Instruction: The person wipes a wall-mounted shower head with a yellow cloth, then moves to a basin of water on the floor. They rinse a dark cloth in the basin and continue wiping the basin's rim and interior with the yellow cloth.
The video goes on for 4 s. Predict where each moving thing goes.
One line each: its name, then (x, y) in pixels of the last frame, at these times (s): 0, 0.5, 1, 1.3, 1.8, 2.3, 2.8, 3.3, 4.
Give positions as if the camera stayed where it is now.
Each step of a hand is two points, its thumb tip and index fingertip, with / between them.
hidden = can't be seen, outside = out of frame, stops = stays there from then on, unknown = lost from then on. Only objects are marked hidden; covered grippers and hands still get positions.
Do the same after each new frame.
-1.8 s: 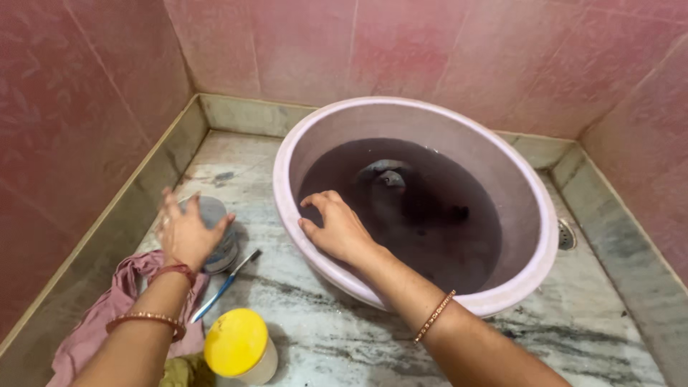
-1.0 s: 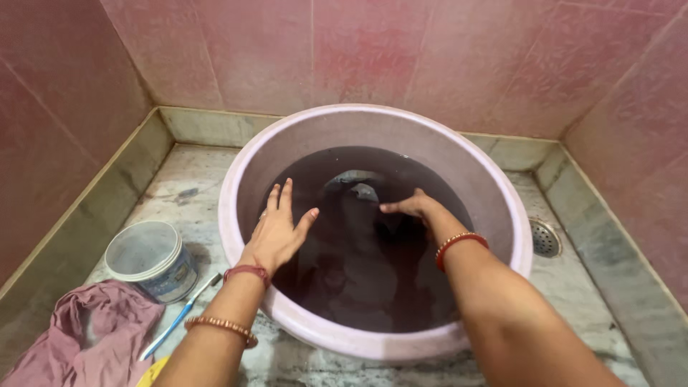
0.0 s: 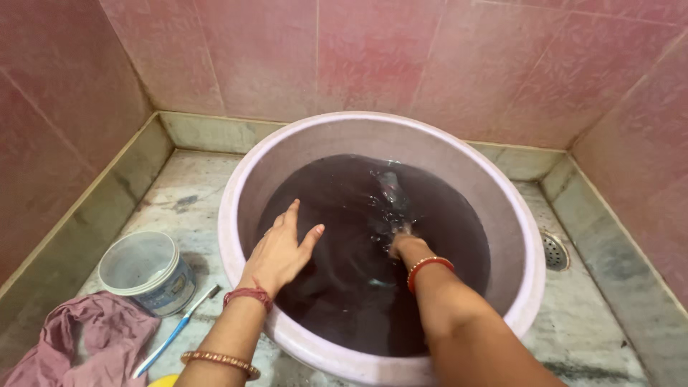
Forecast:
bunch of grey and black socks: (392, 199) (373, 303) (327, 250) (318, 239) (325, 282) (351, 293) (334, 271) (279, 294) outside
left hand: (319, 227)/(292, 199) (322, 240)/(302, 218) (300, 228)/(331, 238) (252, 246)/(322, 259) (324, 260)/(296, 246) (388, 359)/(381, 305) (360, 280)/(341, 293) (305, 294)/(256, 254) outside
right hand: (391, 265)/(390, 245) (385, 296)/(375, 287) (346, 223)/(331, 221) (353, 200)/(336, 203) (358, 245)/(312, 264) (355, 245)/(337, 254) (347, 251)/(332, 257) (327, 239)/(267, 265) (71, 379)/(105, 342)

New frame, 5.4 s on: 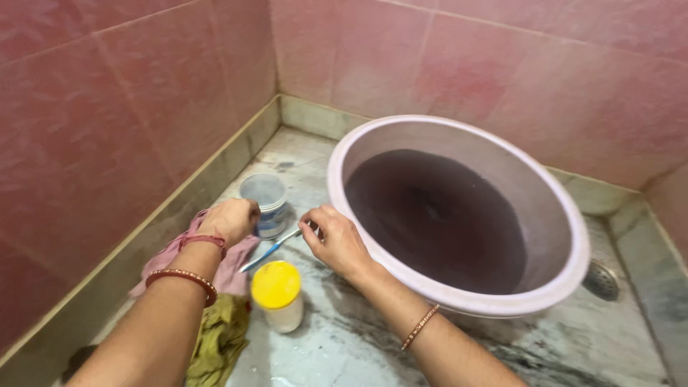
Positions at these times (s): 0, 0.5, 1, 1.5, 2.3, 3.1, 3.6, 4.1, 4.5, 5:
yellow cloth: (220, 339) (253, 325) (216, 290) hidden (448, 269) (409, 221) (464, 255) (387, 199) (494, 277) (420, 225)
left hand: (249, 220)/(254, 217) (265, 307)/(260, 276) (230, 241)/(230, 238) outside/(345, 2) (375, 205)/(353, 177) (352, 173)/(324, 161) (358, 177)/(324, 161) (354, 177)/(335, 170) (368, 182)/(334, 170) (366, 188)/(338, 180)
right hand: (303, 228)/(305, 224) (271, 254)/(275, 247) (251, 255)/(260, 226) (359, 85)/(373, 44) (414, 266)/(424, 258) (395, 234)/(404, 222) (451, 273)/(455, 249) (359, 215)/(375, 209) (481, 297)/(482, 259) (367, 230)/(385, 216)

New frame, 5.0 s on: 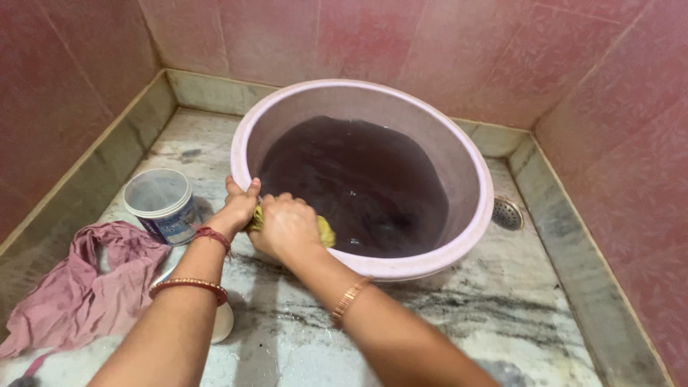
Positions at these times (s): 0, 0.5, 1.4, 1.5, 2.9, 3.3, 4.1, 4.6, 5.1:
yellow cloth: (290, 226) (344, 262) (283, 272) (284, 277) (283, 280) (263, 266) (297, 246) (226, 221) (209, 231)
left hand: (257, 185)/(227, 180) (248, 195)/(239, 187) (233, 201)/(236, 221) (219, 202)/(236, 220) (191, 227)/(178, 249) (219, 238)/(200, 259) (238, 193)/(213, 216) (193, 209)/(172, 229) (187, 182)/(169, 203)
right hand: (257, 233)/(273, 215) (332, 283)/(320, 239) (276, 288)/(276, 249) (273, 291)/(274, 255) (281, 298)/(273, 261) (243, 278)/(257, 239) (281, 277)/(267, 247) (207, 251)/(190, 210) (219, 243)/(203, 231)

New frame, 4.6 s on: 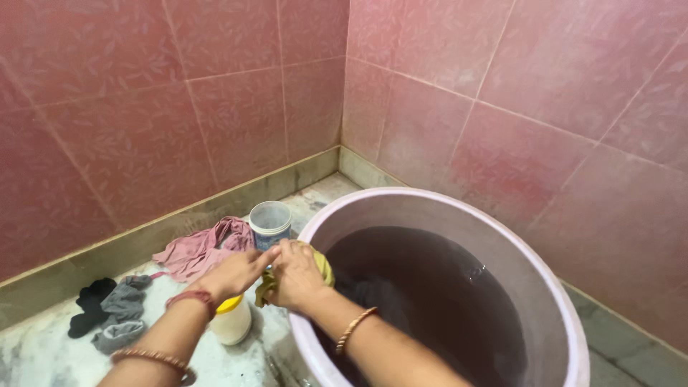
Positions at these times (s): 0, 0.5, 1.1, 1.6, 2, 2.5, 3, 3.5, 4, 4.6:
yellow cloth: (292, 275) (273, 278) (266, 234) (316, 200) (263, 221) (366, 205) (289, 213) (254, 258) (254, 319) (277, 357)
left hand: (273, 255)/(260, 263) (280, 233)/(268, 243) (278, 236)/(253, 220) (278, 261)/(243, 220) (263, 256)/(226, 219) (277, 267)/(258, 231) (249, 233)/(231, 220) (235, 238)/(229, 244) (249, 252)/(242, 260) (261, 278)/(257, 274)
right hand: (266, 294)/(273, 255) (273, 292)/(270, 275) (272, 226)/(274, 222) (283, 213)/(277, 205) (252, 226)/(247, 218) (346, 189)/(349, 183) (262, 228)/(261, 221) (249, 286)/(241, 278) (252, 347)/(240, 342) (280, 385)/(290, 343)

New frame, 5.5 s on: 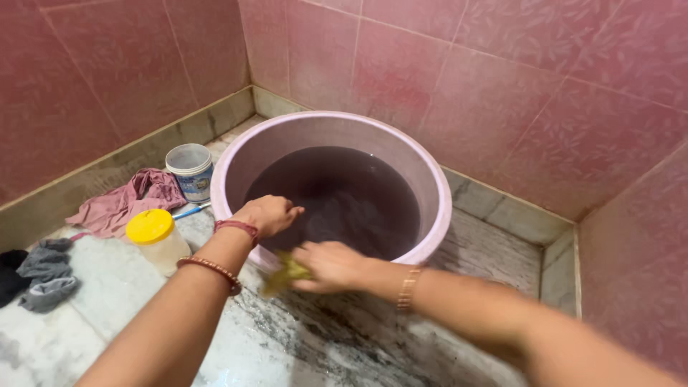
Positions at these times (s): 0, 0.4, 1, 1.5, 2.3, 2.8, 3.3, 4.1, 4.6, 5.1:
yellow cloth: (285, 273) (380, 271) (285, 265) (404, 253) (388, 274) (440, 177) (463, 159) (452, 148) (378, 123) (345, 127)
left hand: (301, 212)/(289, 219) (305, 225)/(290, 229) (299, 224)/(286, 226) (299, 227)/(285, 229) (333, 211)/(322, 213) (390, 177)/(379, 179) (391, 174)/(380, 177) (381, 168)/(370, 170) (302, 174)/(292, 148) (278, 176)/(283, 144)
right hand: (299, 285)/(302, 264) (386, 281)/(380, 259) (285, 277)/(291, 256) (398, 264)/(405, 260) (396, 288)/(387, 269) (445, 176)/(446, 164) (469, 168)/(470, 144) (461, 157)/(461, 130) (384, 127)/(380, 107) (352, 132)/(341, 111)

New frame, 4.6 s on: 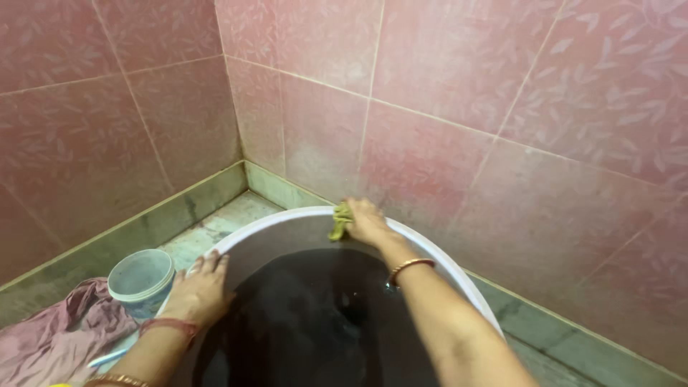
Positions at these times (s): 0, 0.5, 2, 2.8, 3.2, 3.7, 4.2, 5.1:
yellow cloth: (341, 220) (299, 224) (270, 313) (271, 322) (270, 324) (270, 323) (276, 322) (286, 320)
small black sock: hidden hidden hidden (336, 297) (327, 288) (332, 307) (106, 253) outside
left hand: (230, 296)/(221, 256) (196, 297)/(210, 252) (251, 319)/(267, 287) (256, 327)/(266, 294) (253, 328)/(266, 297) (252, 333)/(260, 294) (265, 327)/(269, 305) (252, 313)/(253, 281)
right hand: (347, 226)/(343, 201) (309, 230)/(296, 204) (321, 332)/(319, 312) (328, 271)/(328, 277) (324, 276)/(322, 268) (317, 291)/(319, 294) (64, 288)/(92, 233) (284, 334)/(295, 275)

